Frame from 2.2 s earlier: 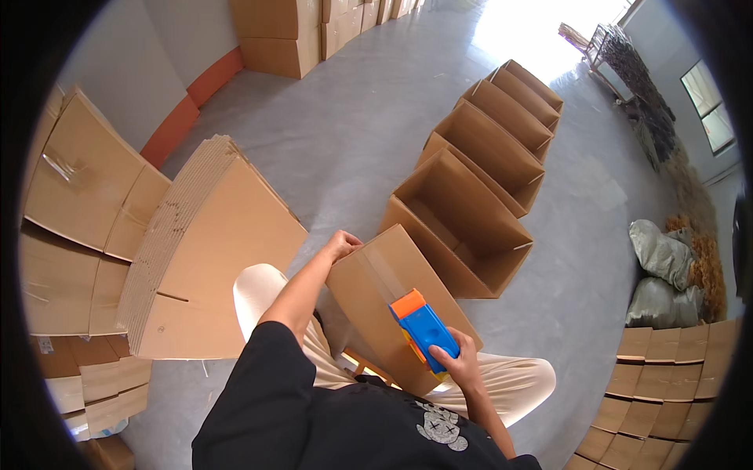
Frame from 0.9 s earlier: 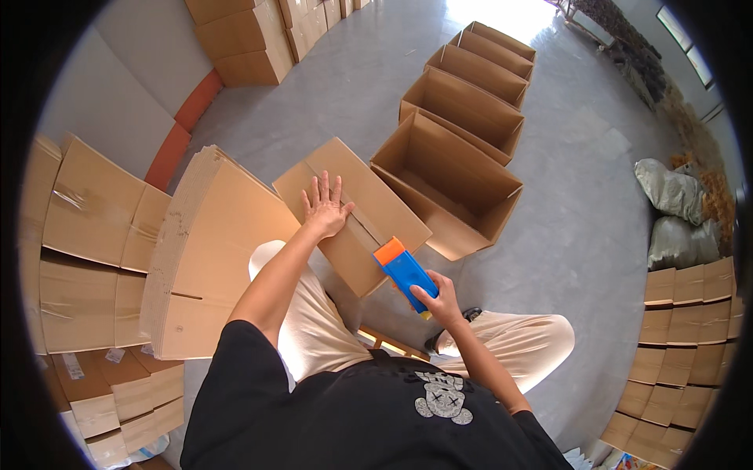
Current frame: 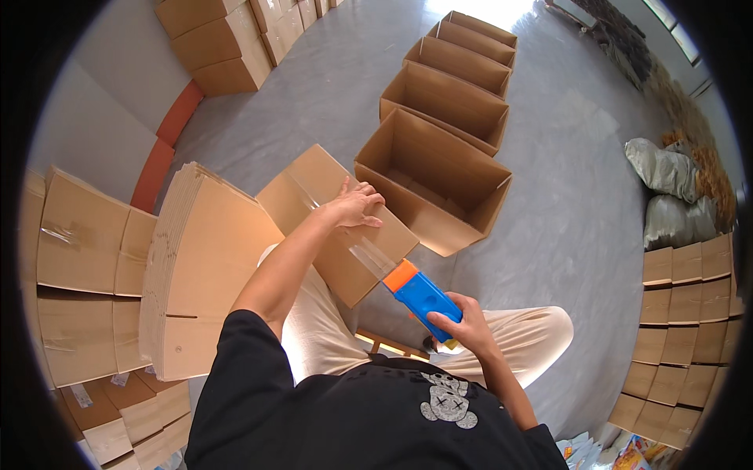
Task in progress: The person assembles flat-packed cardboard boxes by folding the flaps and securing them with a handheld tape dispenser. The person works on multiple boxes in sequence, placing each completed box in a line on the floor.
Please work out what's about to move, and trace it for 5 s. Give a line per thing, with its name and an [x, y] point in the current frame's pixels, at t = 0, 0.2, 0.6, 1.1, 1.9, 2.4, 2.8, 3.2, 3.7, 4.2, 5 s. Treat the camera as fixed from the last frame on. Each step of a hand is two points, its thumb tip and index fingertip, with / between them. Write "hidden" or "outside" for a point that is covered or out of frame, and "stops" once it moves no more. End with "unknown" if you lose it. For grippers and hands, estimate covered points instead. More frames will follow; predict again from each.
blue and orange tape dispenser: [424, 302] [415, 310] [421, 311] [409, 299] [450, 302] [542, 289] [574, 290] [563, 276] [576, 269] [574, 263] [558, 254]
brown cardboard box: [337, 226] [336, 227] [338, 226] [341, 227] [369, 259] [406, 270] [434, 195] [410, 237] [420, 217] [457, 121] [455, 124]
brown cardboard box: [214, 270] [214, 270] [214, 270] [214, 270] [214, 270] [214, 270] [214, 270] [214, 270] [214, 270] [214, 270] [230, 251]
open brown cardboard box: [433, 181] [433, 181] [433, 181] [433, 181] [433, 181] [433, 181] [433, 181] [433, 181] [433, 181] [478, 64] [467, 64]
open brown cardboard box: [445, 105] [445, 105] [445, 105] [445, 105] [445, 105] [445, 105] [445, 105] [445, 105] [445, 105] [474, 36] [459, 34]
open brown cardboard box: [458, 65] [458, 65] [458, 65] [458, 65] [458, 65] [458, 65] [458, 65] [458, 65] [458, 65] [475, 20] [466, 16]
open brown cardboard box: [472, 42] [472, 42] [472, 42] [472, 42] [472, 42] [472, 42] [472, 42] [472, 42] [472, 42] [485, 10] [476, 7]
open brown cardboard box: [481, 26] [481, 26] [481, 26] [481, 26] [481, 26] [481, 26] [481, 26] [481, 26] [481, 26] [490, 3] [483, 1]
left hand: [379, 228]/[382, 204] [377, 230]/[381, 203] [347, 236]/[346, 204] [351, 242]/[348, 205] [335, 208]/[331, 204] [281, 224]/[273, 199] [248, 261]/[270, 231] [381, 266]/[380, 270] [404, 226]/[407, 228] [440, 132]/[416, 130] [174, 259]/[159, 243]
right hand: [429, 317]/[432, 309] [418, 325]/[426, 314] [426, 322]/[432, 316] [399, 299]/[414, 310] [451, 290]/[445, 298] [533, 312]/[527, 305] [566, 304]/[568, 288] [560, 287]/[559, 277] [580, 275]/[572, 271] [577, 270]/[569, 268] [563, 259]/[553, 253]

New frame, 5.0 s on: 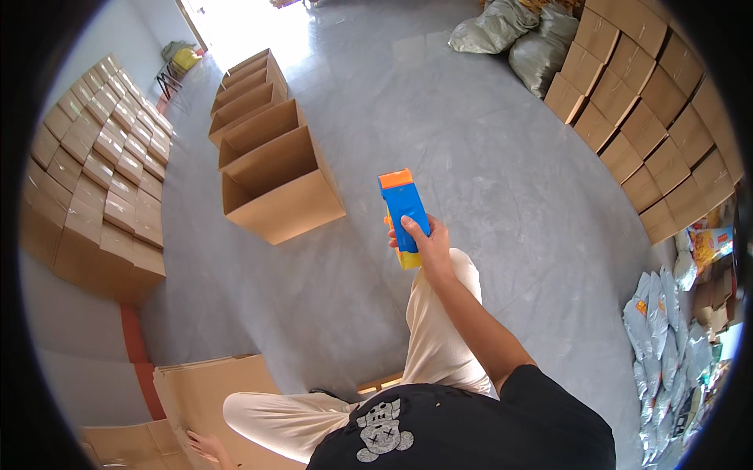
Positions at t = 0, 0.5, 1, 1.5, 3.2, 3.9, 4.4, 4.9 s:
blue and orange tape dispenser: [404, 215] [419, 213] [378, 252] [337, 325] [321, 315] [318, 241] [329, 316] [294, 334]
brown cardboard box: [221, 405] [224, 405] [252, 346] [292, 347] [317, 337] [319, 335] [329, 345] [339, 339]
left hand: [204, 436]/[186, 433] [185, 402]/[182, 408] [251, 341]/[257, 339] [299, 338]/[297, 338] [307, 388]/[289, 352] [265, 325]/[258, 318] [273, 322]/[272, 313] [284, 324]/[277, 312]
right hand: [406, 217]/[404, 216] [424, 217]/[418, 215] [381, 262]/[380, 254] [341, 358]/[356, 317] [332, 344]/[344, 318] [329, 251]/[334, 235] [335, 326]/[339, 314] [298, 331]/[306, 323]

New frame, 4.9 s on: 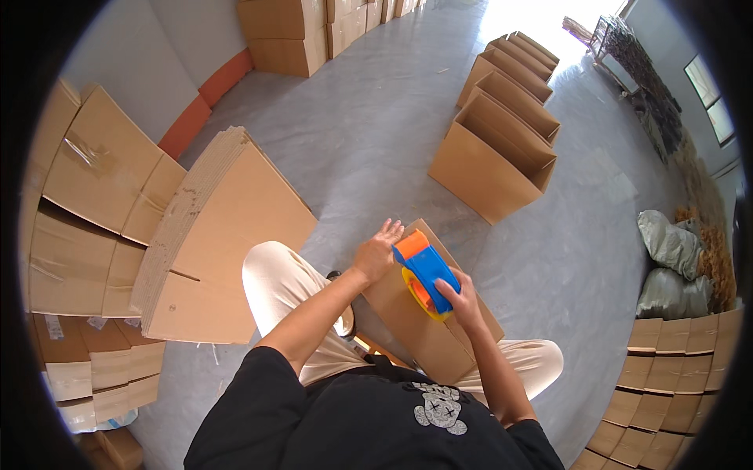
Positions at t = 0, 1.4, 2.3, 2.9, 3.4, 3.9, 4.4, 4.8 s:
blue and orange tape dispenser: [426, 274] [448, 310] [443, 309] [448, 343] [427, 323] [561, 277] [526, 278] [521, 276]
brown cardboard box: [426, 305] [417, 301] [397, 244] [378, 224] [383, 225] [483, 199] [468, 241] [475, 249]
left hand: [396, 243]/[400, 228] [376, 236]/[375, 243] [388, 221]/[380, 194] [363, 193]/[338, 154] [368, 201]/[341, 157] [411, 209]/[369, 157] [433, 251]/[419, 193] [413, 248]/[390, 223]
right hand: [443, 281]/[438, 276] [457, 325]/[455, 320] [452, 327]/[455, 323] [444, 338]/[456, 346] [436, 307]/[427, 316] [540, 289]/[542, 287] [519, 287]/[520, 286] [515, 279]/[517, 278]

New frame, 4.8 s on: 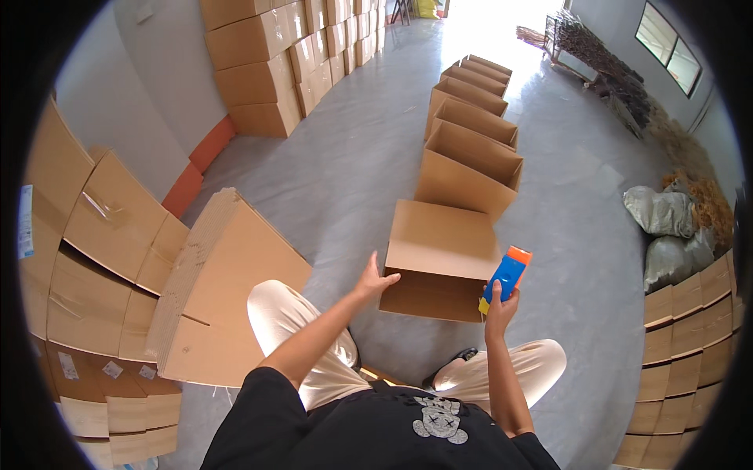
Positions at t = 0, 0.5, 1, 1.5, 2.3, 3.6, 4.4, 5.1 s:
blue and orange tape dispenser: [505, 280] [525, 297] [576, 320] [578, 320] [574, 307] [471, 310] [436, 323] [477, 336]
brown cardboard box: [439, 258] [439, 258] [453, 259] [462, 210] stops
brown cardboard box: [229, 291] [229, 291] [229, 291] [229, 291] [252, 302] [399, 288] [362, 306] [416, 311]
left hand: [399, 274]/[376, 257] [393, 291]/[388, 295] [412, 289]/[414, 288] [380, 199]/[367, 183] [241, 291]/[233, 289] [401, 300]/[407, 304] [304, 241]/[302, 225] [368, 277]/[379, 254]
right hand: [498, 283]/[502, 283] [522, 305]/[522, 300] [596, 329]/[583, 321] [594, 330]/[584, 319] [591, 314]/[580, 304] [458, 328]/[472, 319] [424, 342]/[452, 333] [482, 357]/[481, 344]

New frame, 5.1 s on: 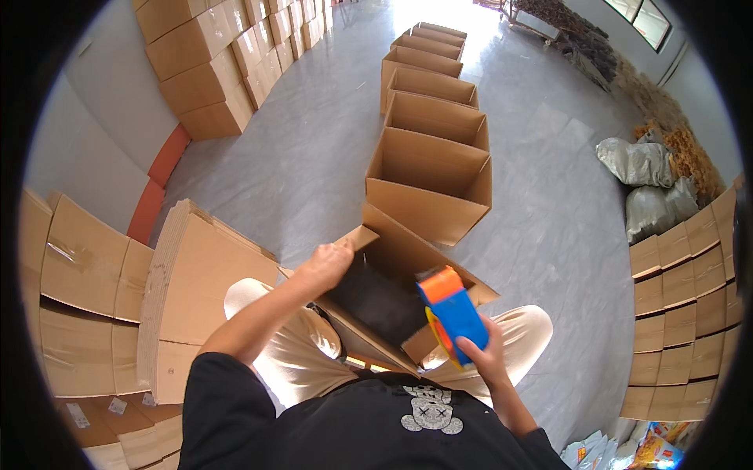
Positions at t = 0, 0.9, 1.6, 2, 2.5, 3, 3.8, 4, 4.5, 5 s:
blue and orange tape dispenser: [452, 315] [479, 212] [398, 269] [383, 283] [380, 281] [414, 305] [466, 345] [463, 344] [396, 295] [406, 317]
brown cardboard box: [388, 294] [394, 288] [377, 306] [382, 306] [383, 301] [392, 306] [391, 298] [389, 297] [332, 245] [335, 246]
left hand: [335, 266]/[342, 240] [359, 297]/[359, 259] [344, 255]/[343, 248] [346, 255]/[344, 247] [354, 247]/[354, 252] [353, 264]/[350, 269] [346, 249]/[343, 266] [345, 245]/[341, 241] [328, 232]/[315, 210] [328, 236]/[299, 193]
right hand: [460, 338]/[458, 323] [488, 230]/[488, 223] [410, 280]/[408, 271] [396, 292]/[397, 287] [390, 290]/[395, 286] [422, 313]/[427, 314] [474, 349]/[472, 349] [471, 351]/[471, 347] [409, 306]/[414, 305] [399, 313]/[415, 322]

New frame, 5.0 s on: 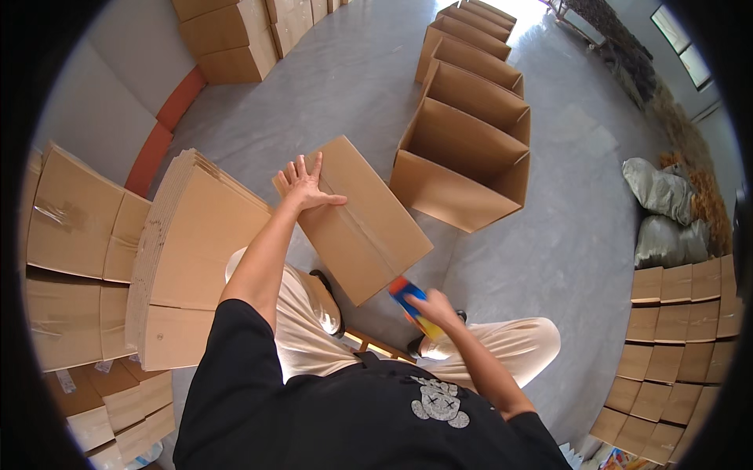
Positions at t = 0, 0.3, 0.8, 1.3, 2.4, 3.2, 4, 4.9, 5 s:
blue and orange tape dispenser: [413, 303] [396, 316] [496, 305] [554, 286] [547, 267] [538, 268] [534, 271] [410, 297] [418, 295]
brown cardboard box: [353, 221] [350, 221] [417, 265] [460, 204] [477, 112] [489, 130] stops
flat-packed cardboard box: [200, 258] [200, 258] [200, 258] [200, 258] [200, 258] [207, 254] [249, 229] [363, 263] [367, 263]
left hand: [343, 205]/[317, 154] [340, 206]/[312, 157] [361, 217]/[334, 201] [315, 225]/[326, 227] [465, 125]/[457, 132] [196, 239]/[168, 219] [222, 211]/[218, 204] [343, 175]/[323, 156] [342, 176]/[324, 157]
right hand: [407, 298]/[420, 309] [394, 301]/[399, 314] [499, 294]/[488, 298] [553, 290]/[549, 285] [551, 274]/[543, 272] [547, 270]/[538, 270] [543, 274]/[537, 276] [397, 326]/[425, 308] [402, 324]/[427, 308]

